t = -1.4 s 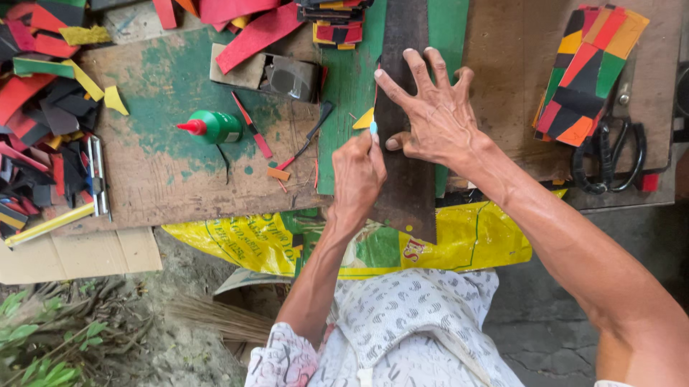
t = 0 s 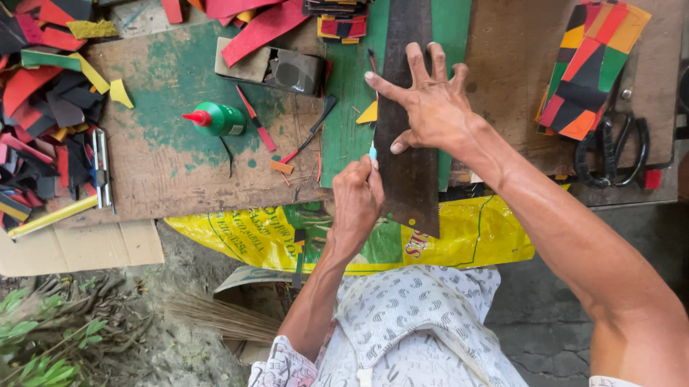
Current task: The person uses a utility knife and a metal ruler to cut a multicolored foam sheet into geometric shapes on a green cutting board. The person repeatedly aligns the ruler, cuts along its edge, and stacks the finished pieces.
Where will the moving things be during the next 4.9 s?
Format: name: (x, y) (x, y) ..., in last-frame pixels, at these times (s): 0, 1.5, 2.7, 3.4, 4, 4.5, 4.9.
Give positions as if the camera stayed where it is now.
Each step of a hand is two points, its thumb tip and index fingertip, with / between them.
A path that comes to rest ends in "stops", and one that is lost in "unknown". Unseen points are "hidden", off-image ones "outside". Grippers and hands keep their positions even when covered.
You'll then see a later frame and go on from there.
light blue utility knife: (374, 154) (301, 195) (257, 202) outside outside (318, 179) (318, 191)
dark metal saw blade ruler: (409, 113) (353, 104) (394, 94) stops
patchwork panel with red and yellow triangles: hidden (397, 98) (550, 95) stops
patchwork panel with green, red and blue patches: hidden hidden outside outside outside (507, 53) (482, 139)
thin offcut strip with yellow triangle: (368, 113) (368, 113) (324, 102) hidden hidden (303, 134) (303, 134)
left hand: (374, 161)/(374, 163) (312, 195)/(321, 186) (271, 187)/(279, 184) outside outside (338, 175)/(331, 181) (339, 184)/(341, 180)
right hand: (400, 152)/(369, 79) (403, 100)/(417, 40) (340, 93)/(330, 91) outside outside outside (491, 89)/(497, 42)

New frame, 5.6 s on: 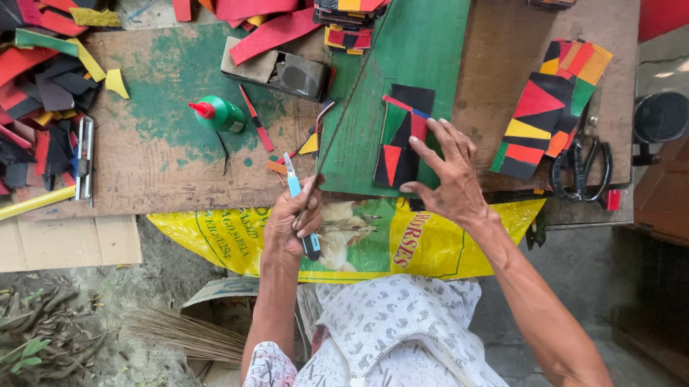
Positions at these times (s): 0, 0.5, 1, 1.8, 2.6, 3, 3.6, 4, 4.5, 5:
light blue utility knife: (296, 190) (296, 190) (301, 189) (350, 228) (351, 218) stops
dark metal saw blade ruler: (349, 97) (345, 106) (353, 112) (405, 142) (403, 138) stops
patchwork panel with green, red and blue patches: (404, 137) (396, 120) (393, 116) (372, 94) stops
left hand: (305, 188)/(319, 181) (306, 189)/(322, 181) (314, 184)/(326, 179) (372, 221)/(373, 216) (367, 211)/(370, 206) (367, 208)/(371, 208) stops
right hand: (402, 191)/(412, 141) (399, 176)/(407, 127) (393, 180)/(403, 122) (404, 112)/(419, 75) (396, 107)/(398, 80) stops

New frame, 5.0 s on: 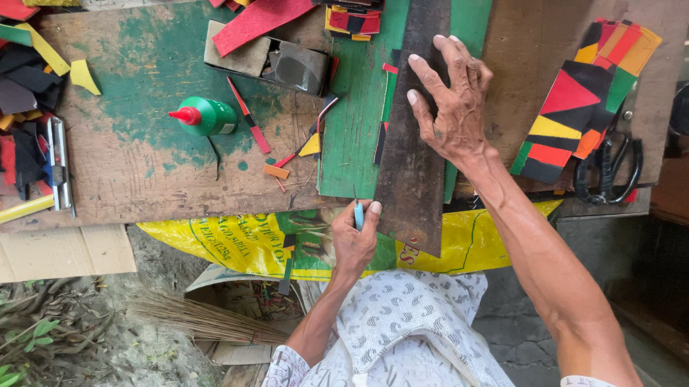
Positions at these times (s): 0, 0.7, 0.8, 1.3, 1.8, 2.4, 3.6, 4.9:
light blue utility knife: (358, 215) (300, 193) (279, 177) (282, 108) (299, 117) (292, 112) (279, 68) (286, 72)
dark metal saw blade ruler: (416, 130) (421, 116) (419, 113) (424, 99) stops
left hand: (377, 204)/(379, 209) (310, 197)/(311, 183) (281, 172)/(290, 156) (284, 82)/(300, 98) (287, 77)/(302, 90) (287, 80)/(301, 98) (292, 90)/(285, 84) (294, 89)/(288, 83)
right hand: (411, 95)/(414, 61) (396, 137)/(414, 60) stops

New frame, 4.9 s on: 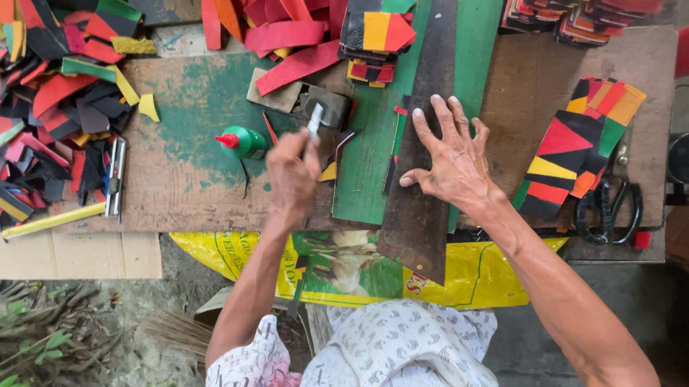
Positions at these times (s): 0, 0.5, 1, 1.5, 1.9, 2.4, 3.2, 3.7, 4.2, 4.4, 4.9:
light blue utility knife: (313, 127) (314, 160) (338, 239) (330, 197) (402, 122) (403, 124) (401, 133) (392, 174) (390, 181) (385, 208) (382, 221)
dark metal saw blade ruler: (424, 153) (423, 150) (423, 151) (423, 155) (421, 158) (422, 158) (421, 160) (421, 161) (422, 164) stops
left hand: (319, 140)/(314, 135) (309, 136)/(320, 151) (338, 214)/(340, 234) (333, 207)/(335, 195) (404, 128)/(406, 122) (403, 127)/(402, 127) (403, 142)/(401, 146) (393, 185)/(392, 183) (391, 194)/(391, 191) (385, 220)/(386, 211) (381, 240)/(384, 227)

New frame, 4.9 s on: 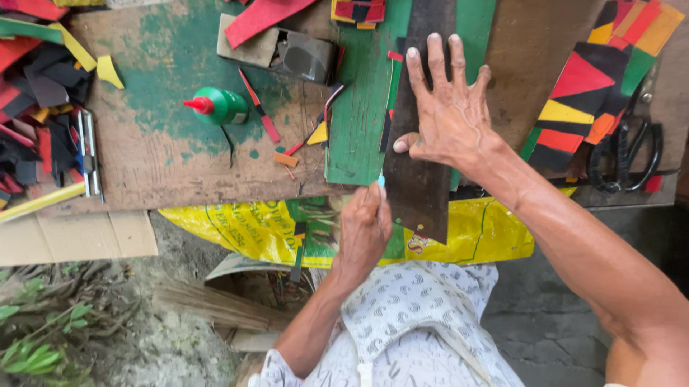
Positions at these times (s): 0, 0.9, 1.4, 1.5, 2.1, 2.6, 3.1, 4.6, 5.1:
light blue utility knife: (381, 182) (397, 62) (397, 73) (398, 70) (387, 127) (387, 158) (384, 178) (395, 69) (396, 79)
left hand: (382, 202)/(384, 188) (398, 66)/(395, 71) (400, 81)/(398, 88) (396, 87)/(396, 91) (389, 142)/(389, 143) (387, 165)/(390, 159) (385, 193)/(386, 183) (397, 73)/(396, 76) (398, 92)/(397, 97)
right hand: (400, 153)/(414, 53) (401, 145)/(410, 52) (411, 144)/(411, 52) (414, 142)/(411, 50) (404, 144)/(410, 51) (402, 148)/(412, 51) (404, 148)/(415, 50) (408, 142)/(411, 48) (411, 135)/(411, 45)

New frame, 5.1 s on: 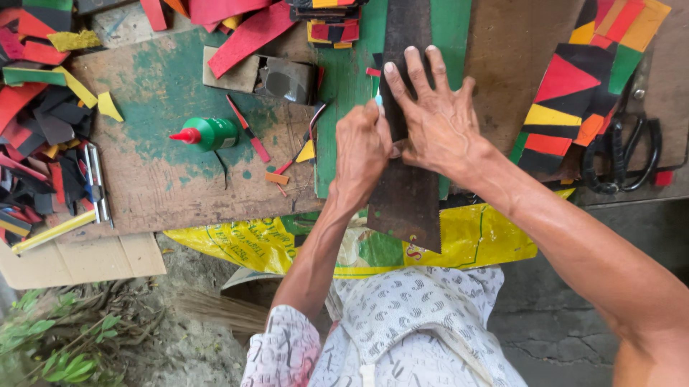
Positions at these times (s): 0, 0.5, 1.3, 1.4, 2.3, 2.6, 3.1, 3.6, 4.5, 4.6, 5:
light blue utility knife: (379, 101) (376, 149) (342, 184) (352, 161) (325, 219) (276, 206) (286, 208) (288, 207) (300, 203) stops
dark metal saw blade ruler: (407, 123) (410, 123) (403, 125) (403, 126) (386, 120) (331, 105) (356, 114) (361, 102) (370, 113) stops
patchwork panel with green, red and blue patches: (375, 113) (375, 113) (375, 113) (375, 113) (384, 116) (387, 117) (546, 128) (559, 113) (591, 109) stops
patchwork panel with yellow band and red tip: (326, 3) (326, 3) (326, 3) (326, 3) (326, 3) (326, 3) (326, 3) (326, 3) outside outside outside
thin green, red and black offcut strip: hidden hidden (370, 113) (370, 112) (301, 126) stops
left hand: (381, 114)/(381, 118) (377, 159)/(377, 156) (352, 195)/(349, 177) (362, 167)/(354, 161) (343, 208)/(346, 203) (293, 198)/(300, 192) (304, 198)/(308, 194) (306, 194)/(309, 192) (316, 192)/(320, 192) stops
right hand: (400, 152)/(391, 67) (397, 155)/(393, 65) (387, 156)/(397, 58) (389, 157)/(401, 62) (407, 104)/(424, 45) (399, 116)/(410, 45) (560, 70)/(613, 29) (569, 82)/(623, 36) (301, 2)/outside outside outside

